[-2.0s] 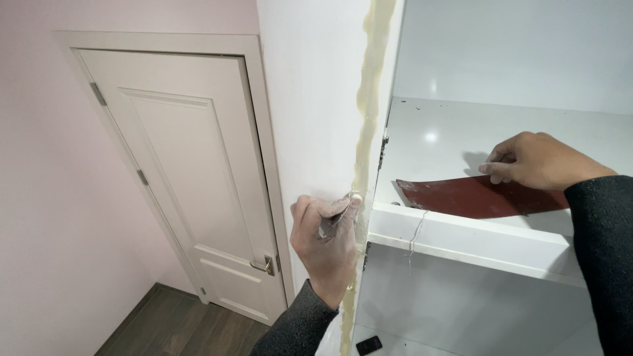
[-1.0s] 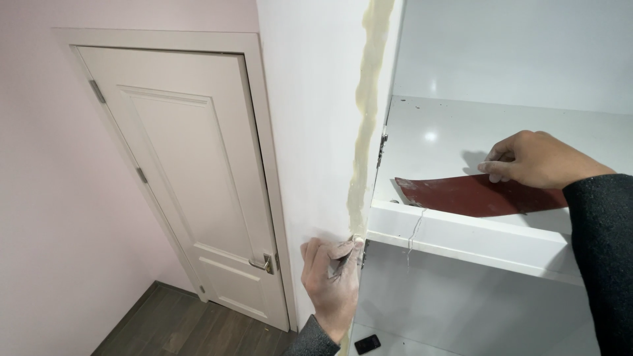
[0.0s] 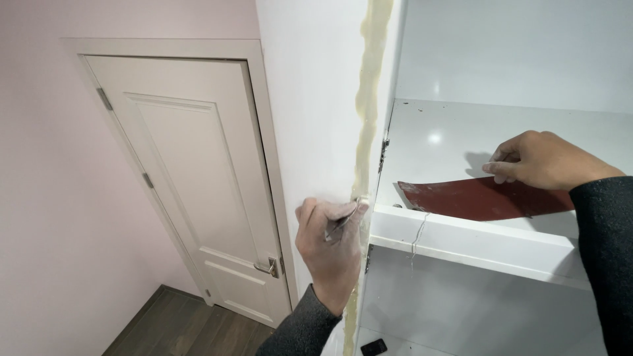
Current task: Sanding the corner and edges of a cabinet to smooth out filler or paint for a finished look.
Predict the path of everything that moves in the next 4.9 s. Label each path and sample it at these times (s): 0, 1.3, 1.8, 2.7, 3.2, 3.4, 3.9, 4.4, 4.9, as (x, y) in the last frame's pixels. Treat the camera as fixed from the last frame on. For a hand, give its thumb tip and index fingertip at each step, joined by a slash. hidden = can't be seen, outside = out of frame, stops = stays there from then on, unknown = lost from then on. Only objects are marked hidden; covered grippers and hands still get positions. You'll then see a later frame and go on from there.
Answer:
small folded dusty sandpaper piece: (342, 222) (351, 235) (345, 265) (343, 240) (349, 221) (342, 267) (338, 219) (341, 189) (349, 204)
left hand: (364, 203)/(353, 217) (367, 220)/(356, 233) (360, 254)/(352, 262) (364, 221)/(352, 236) (366, 205)/(354, 217) (362, 250)/(354, 260) (360, 199)/(348, 214) (362, 169)/(352, 182) (371, 188)/(357, 203)

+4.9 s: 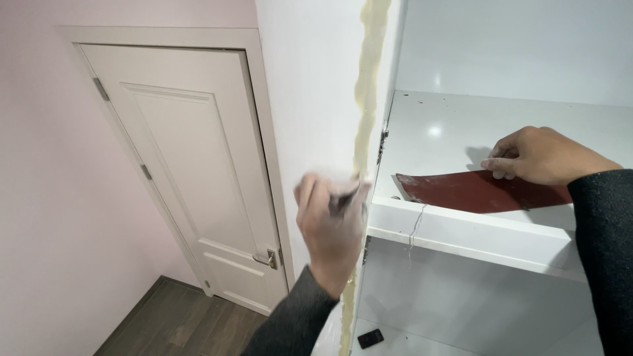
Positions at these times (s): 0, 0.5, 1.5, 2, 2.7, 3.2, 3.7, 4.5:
small folded dusty sandpaper piece: (346, 197) (340, 242) (334, 197) (320, 164) (335, 256) (331, 242) (335, 212) (338, 239)
left hand: (369, 181)/(354, 196) (357, 228)/(349, 243) (354, 175)/(340, 199) (342, 143)/(330, 162) (352, 239)/(343, 247) (348, 224)/(341, 231) (355, 193)/(343, 214) (358, 220)/(345, 234)

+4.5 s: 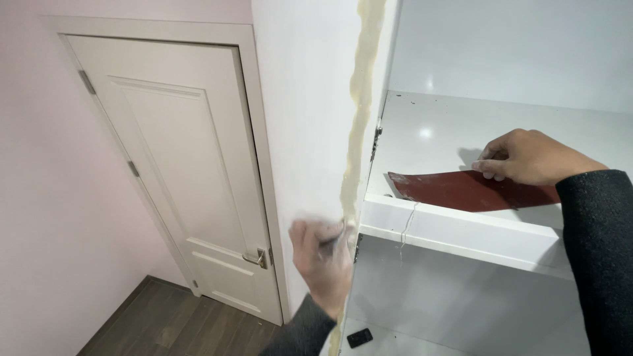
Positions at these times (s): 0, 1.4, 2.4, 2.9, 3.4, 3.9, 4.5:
small folded dusty sandpaper piece: (332, 240) (327, 220) (332, 261) (337, 236) (341, 205) (335, 197) (334, 253)
left hand: (353, 221)/(340, 235) (343, 203)/(332, 217) (351, 245)/(338, 255) (360, 216)/(345, 228) (368, 184)/(348, 200) (359, 177)/(341, 188) (352, 237)/(340, 250)

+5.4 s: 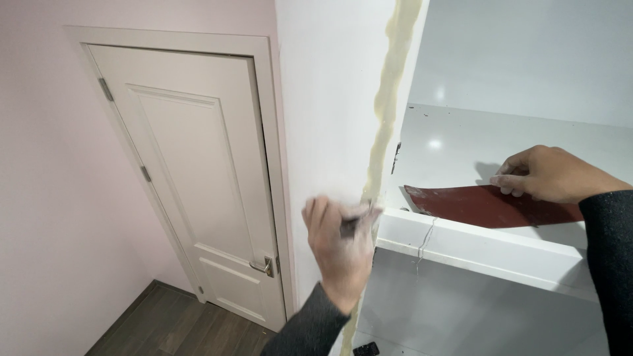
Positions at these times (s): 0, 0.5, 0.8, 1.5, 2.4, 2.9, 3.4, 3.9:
small folded dusty sandpaper piece: (356, 222) (350, 195) (351, 259) (370, 142) (354, 202) (353, 197) (347, 231) (362, 269)
left hand: (383, 205)/(361, 217) (377, 177)/(352, 200) (371, 243)/(356, 256) (400, 123)/(379, 137) (379, 181)/(360, 197) (371, 176)/(360, 186) (355, 214)/(345, 236) (378, 256)/(365, 269)

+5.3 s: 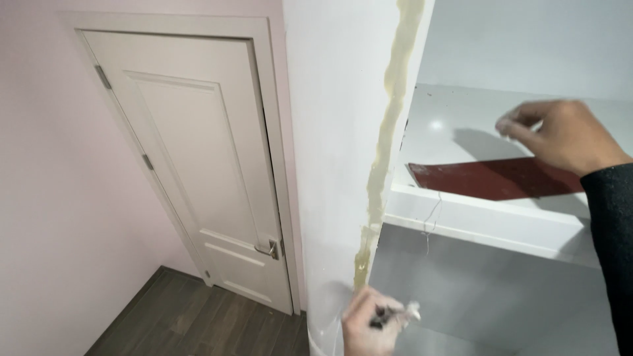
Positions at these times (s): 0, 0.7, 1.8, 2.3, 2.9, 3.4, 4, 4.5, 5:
small folded dusty sandpaper piece: (393, 314) (393, 312) (402, 329) (392, 336) (390, 331) (385, 333) (396, 341) (394, 342) (390, 346)
left hand: (418, 308)/(399, 311) (391, 313)/(390, 326) (400, 332)/(403, 323) (381, 321)/(388, 331) (394, 339)/(387, 322) (385, 331)/(383, 313) (404, 247)/(381, 189) (401, 225)/(378, 167) (412, 219)/(392, 156)
right hand: (498, 127)/(502, 134) (413, 305)/(402, 293) (408, 340)/(413, 317) (406, 336)/(416, 317) (408, 338)/(427, 307) (392, 338)/(388, 322) (409, 335)/(405, 336) (406, 335)/(403, 340) (401, 337)/(399, 340)

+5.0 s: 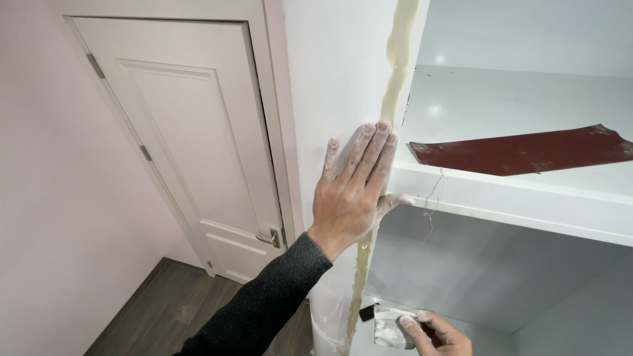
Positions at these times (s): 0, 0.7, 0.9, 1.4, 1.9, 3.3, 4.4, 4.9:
small folded dusty sandpaper piece: (394, 326) (412, 305) (399, 298) (347, 267) (360, 182) (366, 179) (366, 185) (363, 207)
left hand: (415, 199)/(394, 137) (368, 277)/(376, 246) (408, 304)/(405, 279) (357, 258)/(362, 254) (377, 168)/(371, 179) (382, 156)/(372, 161) (379, 169)/(371, 170) (376, 191)/(368, 194)
right hand: (404, 318)/(402, 321) (434, 305)/(432, 299) (421, 297)/(415, 287) (381, 288)/(374, 282) (614, 113)/(614, 115) (592, 130)/(595, 129) (594, 130)/(591, 134) (596, 129)/(592, 133)

